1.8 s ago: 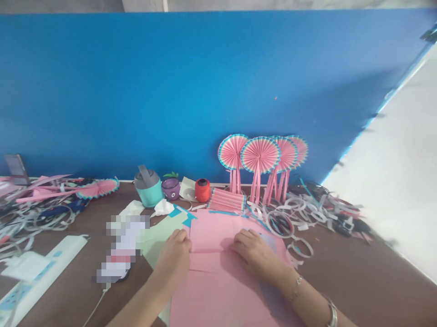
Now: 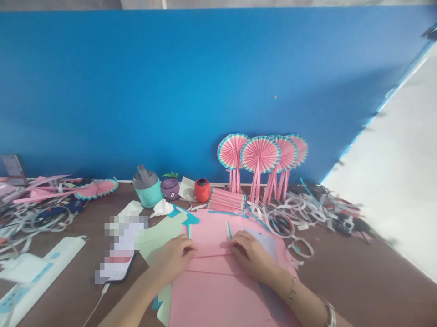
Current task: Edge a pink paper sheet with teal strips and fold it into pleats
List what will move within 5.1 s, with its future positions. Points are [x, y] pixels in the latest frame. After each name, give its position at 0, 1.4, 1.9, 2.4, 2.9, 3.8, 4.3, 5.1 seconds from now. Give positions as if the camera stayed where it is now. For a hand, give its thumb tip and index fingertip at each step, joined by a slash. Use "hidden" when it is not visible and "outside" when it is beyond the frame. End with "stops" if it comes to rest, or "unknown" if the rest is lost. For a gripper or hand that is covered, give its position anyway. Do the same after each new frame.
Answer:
pink paper sheet with teal edges: [210, 239] [210, 239] [209, 238] [208, 234] [207, 225] [213, 242] stops
left hand: [191, 250]/[195, 257] [189, 248]/[195, 254] [198, 257]/[206, 259] [171, 236]/[184, 229] [206, 240]/[206, 251] [205, 252]/[216, 253] [194, 247]/[202, 254] [190, 246]/[195, 250]
right hand: [236, 246]/[231, 252] [235, 244]/[230, 244] [233, 254]/[222, 254] [235, 244]/[228, 246] [228, 255]/[216, 250] [236, 257]/[228, 257] [233, 248]/[224, 250] [230, 239]/[232, 249]

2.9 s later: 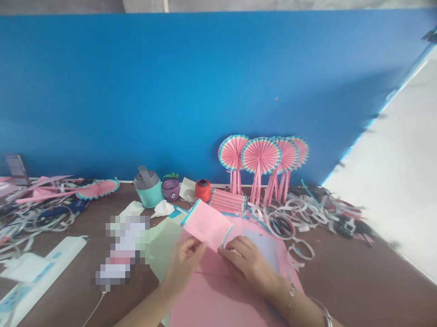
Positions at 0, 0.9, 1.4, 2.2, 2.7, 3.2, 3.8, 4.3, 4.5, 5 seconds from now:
pink paper sheet with teal edges: [208, 226] [213, 243] [212, 244] [212, 243] [212, 243] [211, 243] [209, 231] [212, 247] [211, 249] [212, 245]
left hand: [206, 241]/[207, 252] [205, 254]/[217, 255] [195, 248]/[202, 255] [190, 247]/[195, 251] [190, 248]/[195, 254] [194, 257]/[208, 257] [197, 244]/[203, 245] [196, 242]/[205, 233] [204, 251]/[216, 243] [197, 253]/[203, 263]
right hand: [229, 256]/[217, 252] [236, 258]/[229, 259] [233, 250]/[224, 251] [230, 241]/[233, 250] [232, 244]/[231, 249] [233, 250]/[225, 255] [235, 244]/[227, 244] [235, 262]/[222, 255] [230, 259]/[219, 254] [231, 253]/[226, 254]

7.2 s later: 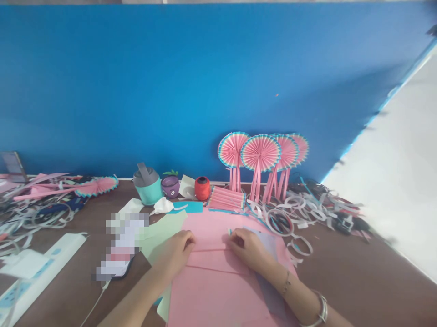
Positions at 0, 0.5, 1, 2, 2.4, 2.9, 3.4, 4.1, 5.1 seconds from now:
pink paper sheet with teal edges: [211, 241] [212, 241] [210, 241] [208, 231] [212, 247] [215, 247] [214, 246] stops
left hand: [189, 243]/[194, 247] [193, 245]/[205, 244] [182, 249]/[190, 258] [202, 238]/[204, 246] [201, 244]/[214, 239] [201, 254]/[207, 258] [201, 250]/[209, 253] [200, 245]/[206, 250] [194, 242]/[197, 249]
right hand: [228, 238]/[235, 249] [232, 243]/[225, 242] [236, 249]/[227, 250] [225, 259]/[215, 258] [230, 252]/[217, 243] [233, 250]/[226, 254] [237, 249]/[229, 252] [236, 241]/[231, 243] [232, 235]/[237, 245]

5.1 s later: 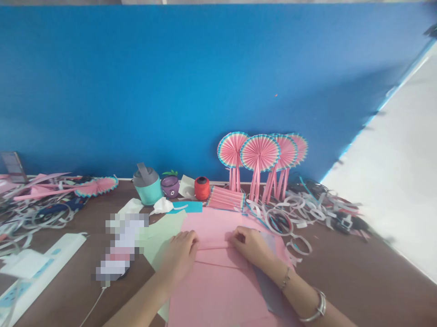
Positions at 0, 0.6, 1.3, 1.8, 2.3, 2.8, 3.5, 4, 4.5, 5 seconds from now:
pink paper sheet with teal edges: [212, 243] [213, 246] [213, 244] [212, 242] [212, 242] [212, 243] [212, 243] [212, 243] [211, 243] [207, 226]
left hand: [194, 242]/[197, 248] [198, 248]/[197, 256] [194, 241]/[197, 248] [193, 242]/[197, 249] [193, 242]/[197, 249] [193, 243]/[197, 249] [192, 243]/[196, 249] [193, 249]/[216, 242] [181, 249]/[192, 258] [210, 242]/[212, 237]
right hand: [232, 234]/[236, 245] [230, 244]/[227, 246] [230, 237]/[235, 247] [231, 236]/[236, 246] [231, 234]/[236, 246] [230, 234]/[235, 245] [232, 236]/[235, 245] [234, 241]/[224, 240] [240, 247]/[229, 247] [232, 244]/[223, 242]

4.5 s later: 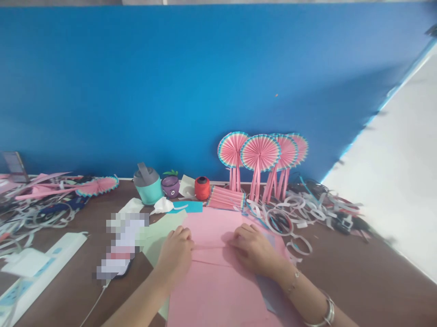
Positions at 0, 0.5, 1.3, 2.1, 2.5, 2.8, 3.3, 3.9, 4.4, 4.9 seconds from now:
pink paper sheet with teal edges: [211, 243] [207, 226] [215, 245] stops
left hand: [181, 249]/[192, 258] [210, 242]/[212, 236] [204, 250]/[211, 251] [196, 245]/[202, 249] [195, 241]/[198, 247] [195, 241]/[198, 247] [194, 240]/[198, 246] [192, 242]/[199, 245] [196, 247]/[212, 244] [196, 247]/[212, 247]
right hand: [240, 247]/[230, 247] [232, 244]/[223, 242] [229, 246]/[227, 254] [233, 242]/[228, 245] [231, 237]/[232, 245] [231, 235]/[234, 243] [232, 235]/[236, 244] [232, 237]/[232, 242] [232, 247]/[222, 248] [230, 249]/[220, 249]

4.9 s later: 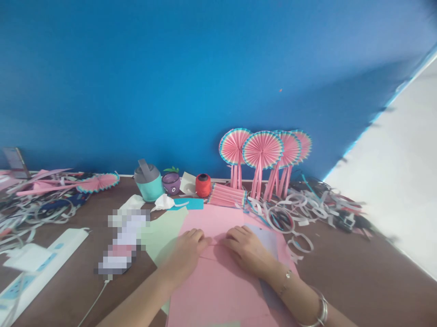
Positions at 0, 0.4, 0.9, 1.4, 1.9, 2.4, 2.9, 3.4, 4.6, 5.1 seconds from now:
pink paper sheet with teal edges: [215, 241] [215, 241] [213, 241] [209, 224] [214, 225] [217, 245] [216, 245] [216, 242] [215, 242] [210, 236]
left hand: [197, 243]/[213, 243] [203, 252]/[214, 244] [186, 247]/[193, 255] [210, 244]/[213, 250] [198, 236]/[207, 227] [204, 248]/[209, 253] [200, 243]/[207, 253] [197, 240]/[204, 243] [195, 245]/[207, 245] [178, 237]/[195, 223]
right hand: [231, 246]/[221, 246] [227, 246]/[224, 251] [237, 243]/[236, 251] [237, 239]/[229, 238] [235, 256]/[222, 250] [229, 245]/[230, 253] [231, 242]/[229, 250] [232, 234]/[231, 240] [231, 241]/[222, 245] [239, 244]/[228, 243]

